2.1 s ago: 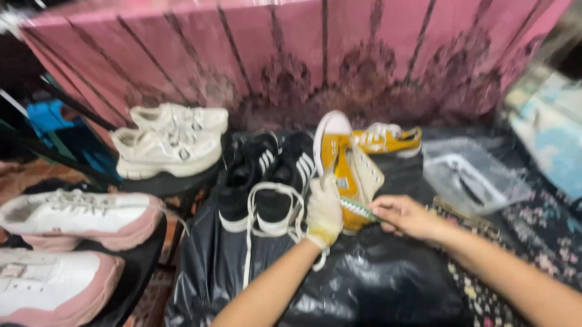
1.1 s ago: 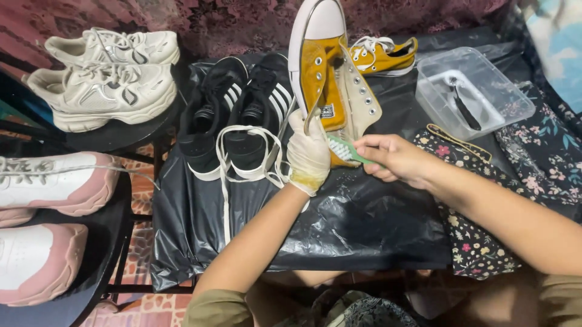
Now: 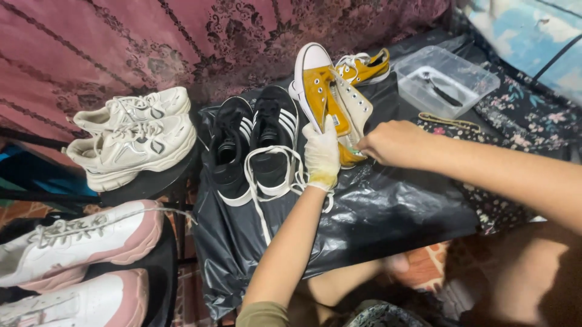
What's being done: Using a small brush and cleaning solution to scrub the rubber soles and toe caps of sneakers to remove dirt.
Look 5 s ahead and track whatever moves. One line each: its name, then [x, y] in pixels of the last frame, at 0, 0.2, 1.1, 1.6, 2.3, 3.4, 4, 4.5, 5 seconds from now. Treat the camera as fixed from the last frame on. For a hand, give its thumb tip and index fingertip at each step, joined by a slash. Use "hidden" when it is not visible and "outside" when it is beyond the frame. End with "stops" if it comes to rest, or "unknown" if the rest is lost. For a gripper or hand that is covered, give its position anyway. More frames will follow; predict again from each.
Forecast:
unlaced yellow canvas sneaker: [330, 107] [328, 111] [335, 111] [338, 104] [337, 103] [340, 97] [346, 100] [342, 92] [337, 91]
small green scrub brush: [357, 151] [353, 143] [362, 146] [364, 146] [362, 141] [367, 139] [378, 144] [371, 145] [355, 134]
left hand: [328, 118]/[319, 129] [323, 124]/[316, 132] [329, 122]/[322, 133] [330, 128]/[321, 128] [332, 124]/[323, 129] [334, 122]/[324, 126] [336, 126]/[326, 126] [335, 127]/[322, 122] [343, 122]/[323, 118]
right hand: [364, 151]/[363, 153] [372, 147]/[370, 148] [382, 140]/[371, 145] [389, 161]/[376, 154] [379, 146]/[372, 144] [387, 147]/[369, 147] [404, 151]/[381, 148] [395, 150]/[381, 151] [375, 142]/[352, 137]

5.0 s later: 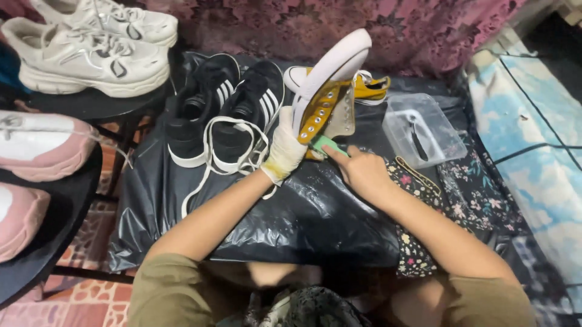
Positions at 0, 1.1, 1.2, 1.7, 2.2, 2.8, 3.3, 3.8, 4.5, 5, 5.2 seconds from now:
small green scrub brush: [326, 146] [330, 151] [329, 153] [328, 150] [323, 149] [329, 149] [325, 152] [324, 160] [317, 161] [325, 157] [319, 149]
left hand: [319, 130]/[304, 118] [314, 129]/[303, 116] [313, 128]/[301, 115] [315, 130]/[303, 117] [311, 118]/[296, 96] [309, 129]/[296, 107] [304, 127]/[294, 106] [307, 127]/[297, 109] [309, 130]/[294, 112] [311, 133]/[300, 113] [310, 124]/[293, 103]
right hand: [341, 162]/[323, 148] [342, 165]/[329, 157] [341, 168]/[326, 156] [338, 169]/[325, 153] [336, 166]/[323, 155] [343, 165]/[329, 154] [340, 165]/[331, 161] [338, 170]/[325, 158] [329, 170]/[319, 163] [339, 157]/[326, 147] [333, 157]/[324, 143]

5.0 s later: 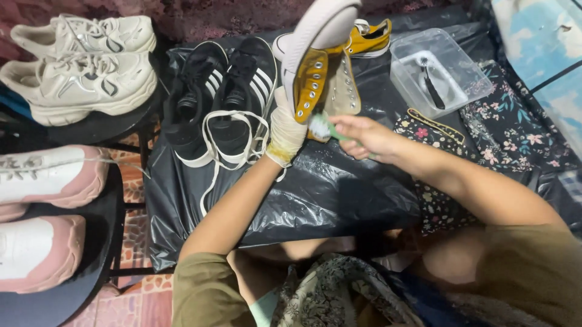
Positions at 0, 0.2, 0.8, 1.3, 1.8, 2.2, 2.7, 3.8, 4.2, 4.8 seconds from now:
unlaced yellow canvas sneaker: [319, 69] [308, 63] [311, 65] [301, 70] [323, 70] [323, 70] [324, 65] [329, 72] [324, 70] [330, 75]
small green scrub brush: [326, 129] [318, 123] [327, 115] [316, 125] [325, 133] [331, 125] [332, 122] [327, 131] [333, 123] [326, 131]
left hand: [307, 107]/[291, 88] [303, 99]/[281, 80] [301, 101]/[280, 84] [291, 93]/[275, 77] [304, 103]/[291, 88] [308, 103]/[294, 88] [311, 104]/[292, 88] stops
right hand: [340, 127]/[325, 119] [334, 128]/[322, 116] [345, 130]/[330, 120] [337, 133]/[321, 125] [338, 132]/[325, 127] [348, 143]/[330, 126] [350, 136]/[334, 126] [339, 129]/[324, 121] [350, 139]/[333, 126] [338, 139]/[321, 129]

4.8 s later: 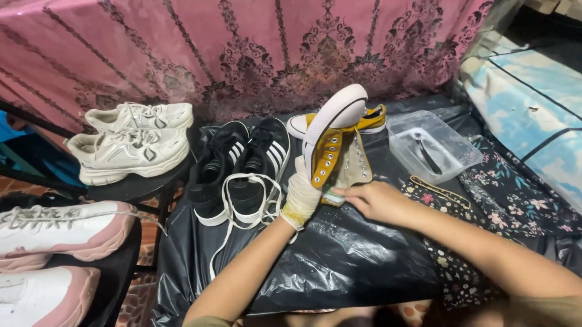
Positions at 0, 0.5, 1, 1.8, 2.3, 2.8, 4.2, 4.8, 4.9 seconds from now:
unlaced yellow canvas sneaker: [336, 147] [339, 148] [330, 140] [341, 145] [327, 137] [331, 140] [333, 145] [339, 147] [334, 144]
small green scrub brush: [335, 196] [333, 199] [332, 197] [337, 202] [341, 184] [335, 194] [340, 188] [337, 201] [337, 196]
right hand: [347, 204]/[331, 194] [345, 198]/[330, 192] [339, 205]/[326, 198] [345, 203]/[335, 196] [360, 195]/[345, 188] [349, 198]/[337, 190] [355, 199]/[349, 195] [351, 200]/[339, 194] [352, 208]/[339, 200]

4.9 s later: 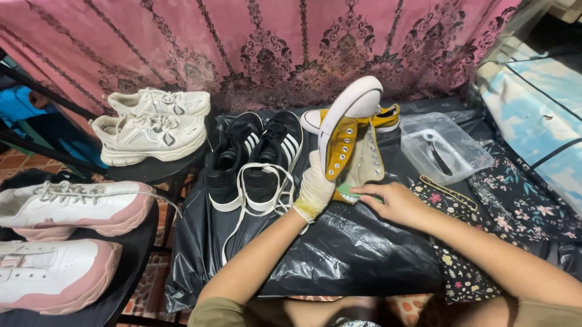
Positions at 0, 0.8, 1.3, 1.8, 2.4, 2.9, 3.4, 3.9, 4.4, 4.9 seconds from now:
unlaced yellow canvas sneaker: [349, 141] [337, 136] [338, 136] [337, 136] [339, 137] [343, 138] [343, 138] [345, 138] stops

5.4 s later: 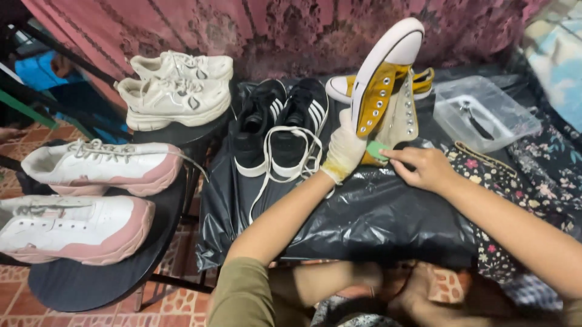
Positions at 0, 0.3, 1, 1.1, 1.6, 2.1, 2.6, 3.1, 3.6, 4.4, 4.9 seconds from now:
unlaced yellow canvas sneaker: [385, 94] [384, 95] [381, 101] [380, 101] [379, 101] [380, 98] [377, 95] [404, 110] [394, 101] [391, 103] [378, 99]
small green scrub brush: [379, 151] [379, 152] [382, 151] [382, 151] [380, 150] [380, 150] [382, 149] [384, 167] [388, 158] [389, 149] [377, 152]
left hand: [370, 129]/[353, 115] [370, 128]/[354, 115] [366, 127]/[355, 123] [366, 127]/[355, 124] [365, 128]/[353, 119] [365, 127]/[354, 119] [361, 127]/[353, 121] [382, 137]/[366, 124] [376, 131]/[362, 122] [374, 129]/[362, 121] [364, 125]/[350, 116]
right hand: [393, 161]/[382, 154] [395, 161]/[382, 155] [402, 164]/[388, 156] [402, 164]/[387, 156] [399, 163]/[384, 155] [399, 161]/[385, 154] [403, 161]/[390, 154] [396, 164]/[383, 162] [399, 174]/[387, 165] [408, 158]/[401, 157] [387, 162]/[385, 163]

